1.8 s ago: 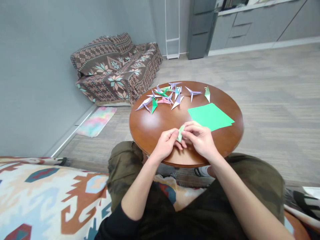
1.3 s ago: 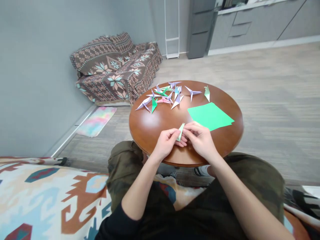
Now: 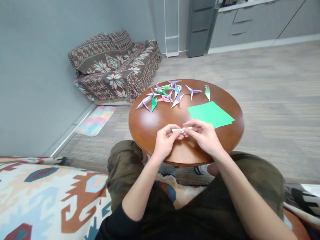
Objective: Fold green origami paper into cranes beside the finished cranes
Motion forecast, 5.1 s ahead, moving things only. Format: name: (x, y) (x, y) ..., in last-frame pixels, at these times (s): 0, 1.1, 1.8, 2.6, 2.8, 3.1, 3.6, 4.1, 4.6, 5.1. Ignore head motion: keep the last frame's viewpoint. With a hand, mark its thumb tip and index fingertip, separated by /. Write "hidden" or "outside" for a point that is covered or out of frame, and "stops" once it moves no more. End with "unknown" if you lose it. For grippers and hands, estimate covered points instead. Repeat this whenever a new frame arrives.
pale green origami crane: (182, 130) (181, 130) (181, 131) (185, 129) (186, 127) (187, 127) (187, 126) (183, 135) (184, 138) (181, 147)
right hand: (183, 129)/(184, 127) (182, 130)/(185, 131) (182, 131)/(186, 130) (187, 128)/(190, 123) (190, 124)/(192, 119) (193, 122)/(191, 118) (186, 130)/(188, 120) (185, 131)/(186, 132) (185, 133)/(189, 137) (183, 143)/(185, 145)

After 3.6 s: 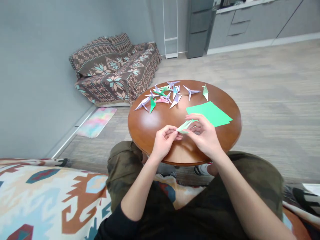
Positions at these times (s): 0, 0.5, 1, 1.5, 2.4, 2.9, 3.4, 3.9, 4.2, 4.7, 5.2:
pale green origami crane: (185, 127) (181, 135) (181, 138) (179, 147) (177, 148) (177, 145) (175, 141) (177, 140) (176, 140) (177, 137) (177, 136)
left hand: (181, 132)/(178, 132) (184, 135)/(175, 133) (181, 133)/(181, 131) (177, 130)/(176, 132) (186, 141)/(183, 141) (184, 137)/(182, 136) (179, 132)/(177, 132) (182, 134)/(180, 134) (180, 133)/(179, 134) stops
right hand: (184, 131)/(186, 121) (182, 131)/(184, 132) (183, 134)/(187, 137) (181, 143)/(183, 145) (185, 142)/(186, 140) (184, 136)/(184, 140) (182, 133)/(178, 134) (181, 133)/(182, 135) (185, 129)/(186, 134) (180, 133)/(183, 136) (188, 124)/(191, 131)

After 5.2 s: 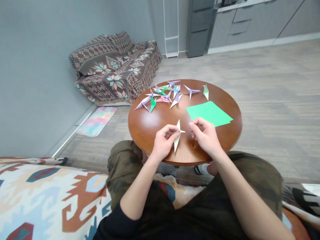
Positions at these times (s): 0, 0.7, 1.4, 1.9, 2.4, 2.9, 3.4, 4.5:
pale green origami crane: (178, 136) (144, 118) (145, 109) stops
green paper sheet: (210, 113) (210, 113) (210, 113) (205, 116) (194, 116) (194, 116) (192, 115) (177, 125)
left hand: (181, 133)/(179, 132) (145, 116)/(145, 115) (141, 111)/(144, 105) (155, 112)/(160, 115) (168, 118)/(174, 118) (169, 120)/(175, 120) (170, 120)/(180, 117) (171, 122)/(173, 119)
right hand: (188, 123)/(191, 131) (181, 126)/(183, 132) (178, 129)/(180, 134) (190, 116)/(193, 110) (181, 120)/(185, 113) (183, 119)/(184, 113) (177, 120)/(183, 116) (175, 129)/(174, 125)

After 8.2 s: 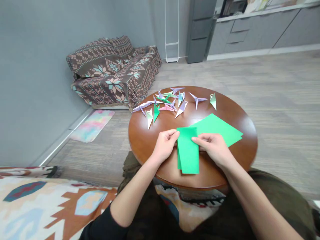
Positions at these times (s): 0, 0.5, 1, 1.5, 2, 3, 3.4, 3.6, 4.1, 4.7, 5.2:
green paper sheet: (188, 151) (189, 150) (189, 151) (190, 151) (190, 151) (190, 152) (190, 153) (190, 152) (189, 143) (189, 143) (187, 149)
left hand: (183, 132)/(184, 138) (183, 131)/(182, 135) (183, 133)/(181, 134) (183, 133)/(181, 134) (183, 133)/(181, 134) (178, 135)/(176, 128) (183, 149)/(185, 144) (185, 153)/(185, 142) (185, 150)/(184, 134) (185, 156)/(184, 134) (184, 165)/(185, 136)
right hand: (191, 138)/(194, 144) (191, 137)/(196, 145) (191, 138)/(195, 146) (191, 138)/(196, 146) (191, 138)/(196, 146) (190, 141)/(199, 134) (191, 141)/(197, 134) (191, 152)/(198, 143) (192, 150)/(197, 143) (193, 153)/(195, 142) (188, 152)/(184, 141)

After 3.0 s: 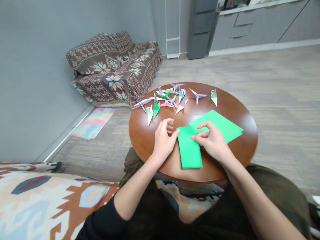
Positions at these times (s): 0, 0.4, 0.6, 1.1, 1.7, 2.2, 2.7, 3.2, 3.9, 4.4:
green paper sheet: (190, 147) (190, 148) (190, 147) (189, 138) (189, 139) (187, 144) (187, 144) (190, 144) (188, 141) (187, 141)
stack of green paper: (218, 125) (218, 125) (218, 125) (218, 125) (218, 125) (218, 125) (218, 125) (218, 125) (225, 126) (225, 131)
left hand: (178, 130)/(175, 124) (182, 145)/(184, 140) (185, 149)/(184, 138) (185, 146)/(184, 130) (184, 152)/(183, 130) (184, 160)/(185, 132) (189, 160)/(185, 132) (189, 161)/(187, 133) (187, 157)/(185, 130) (187, 157)/(185, 131)
right hand: (190, 137)/(198, 130) (191, 136)/(197, 130) (191, 147)/(197, 139) (192, 145)/(197, 138) (192, 148)/(194, 138) (187, 147)/(184, 137) (188, 148)/(184, 136) (201, 134)/(202, 130) (201, 131)/(201, 128) (189, 143)/(185, 131)

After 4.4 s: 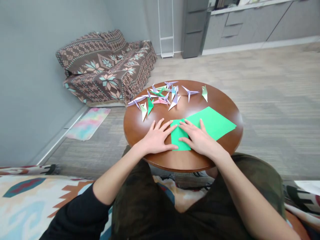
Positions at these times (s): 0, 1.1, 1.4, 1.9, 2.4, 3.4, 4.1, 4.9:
green paper sheet: (179, 135) (179, 134) (178, 134) (181, 136) (177, 145) (186, 141) (178, 134) (173, 138)
left hand: (179, 149)/(177, 126) (180, 151)/(177, 126) (178, 139)/(179, 129) (189, 134)/(188, 124) (191, 126)/(187, 126) (187, 130)/(187, 120) (175, 146)/(176, 135) (170, 132)/(176, 132)
right hand: (181, 136)/(177, 126) (174, 136)/(184, 121) (176, 135)/(185, 120) (181, 137)/(185, 121) (179, 136)/(182, 122) (185, 164)/(188, 154) (200, 126)/(197, 129) (177, 135)/(181, 136)

